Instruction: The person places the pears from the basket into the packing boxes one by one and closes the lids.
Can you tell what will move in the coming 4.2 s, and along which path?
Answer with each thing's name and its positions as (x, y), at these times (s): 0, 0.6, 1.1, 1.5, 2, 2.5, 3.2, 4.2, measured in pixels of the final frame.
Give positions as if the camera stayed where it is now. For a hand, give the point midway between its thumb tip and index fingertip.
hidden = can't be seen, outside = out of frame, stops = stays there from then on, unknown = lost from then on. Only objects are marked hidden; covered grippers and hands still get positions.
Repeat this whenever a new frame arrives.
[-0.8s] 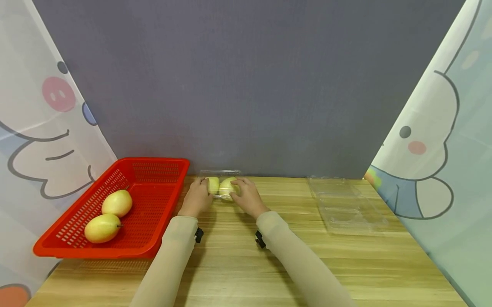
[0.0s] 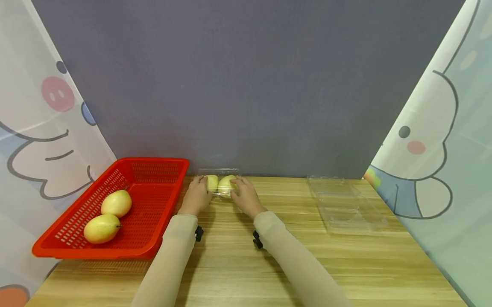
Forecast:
left hand: (203, 186) (204, 186) (205, 187) (208, 189) (211, 191) (221, 195) (239, 198) (273, 212)
right hand: (228, 188) (228, 188) (229, 188) (230, 190) (234, 192) (239, 193) (255, 195) (294, 195)

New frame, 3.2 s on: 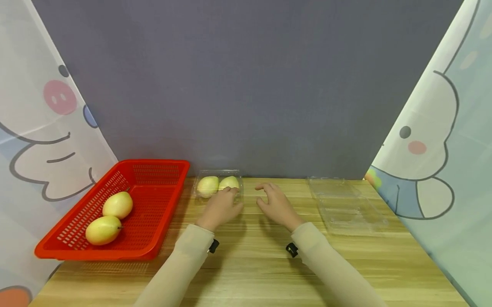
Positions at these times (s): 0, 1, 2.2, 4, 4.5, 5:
left hand: (239, 199) (273, 213) (308, 218) (331, 221) stops
right hand: (256, 196) (294, 196) (342, 199) unknown

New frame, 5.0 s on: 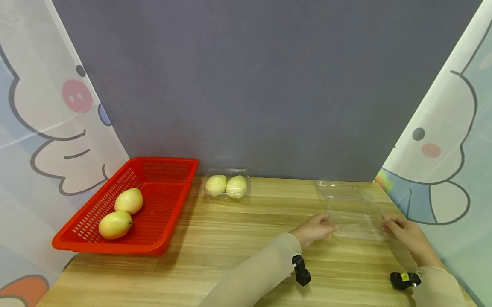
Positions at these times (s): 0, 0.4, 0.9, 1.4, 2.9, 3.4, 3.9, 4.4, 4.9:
empty clear plastic clamshell box: (352, 211) (350, 210) (344, 209) (335, 207) (305, 206) (296, 205) (288, 204) (283, 204) (281, 204)
left hand: (339, 226) (337, 225) (331, 226) (321, 223) (285, 219) (276, 218) (268, 218) (262, 218) (259, 219)
right hand: (391, 224) (390, 223) (384, 223) (373, 218) (336, 214) (327, 213) (318, 212) (313, 211) (310, 212)

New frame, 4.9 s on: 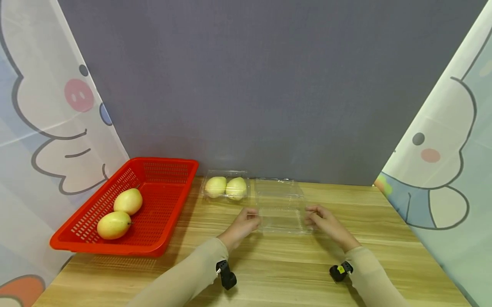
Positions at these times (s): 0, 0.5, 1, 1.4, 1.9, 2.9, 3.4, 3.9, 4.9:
left hand: (259, 220) (258, 220) (258, 220) (258, 220) (254, 215) (252, 203) (248, 202) (241, 197) (221, 188)

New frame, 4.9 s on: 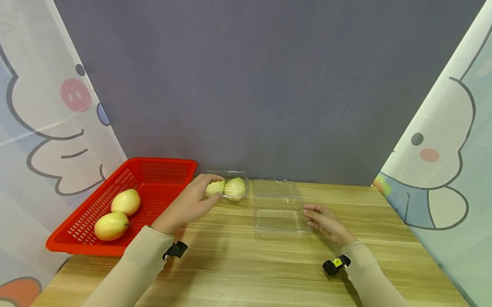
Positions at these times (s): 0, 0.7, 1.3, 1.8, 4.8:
left hand: (220, 189) (193, 183) (166, 178) (151, 175) unknown

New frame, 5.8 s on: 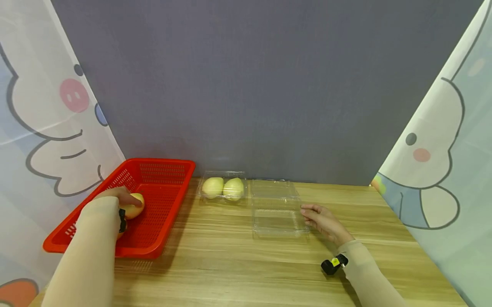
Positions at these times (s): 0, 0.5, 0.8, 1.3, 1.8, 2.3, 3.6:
yellow pear: (130, 205) (132, 206) (132, 206) (132, 204) (132, 199) (136, 193) (150, 179)

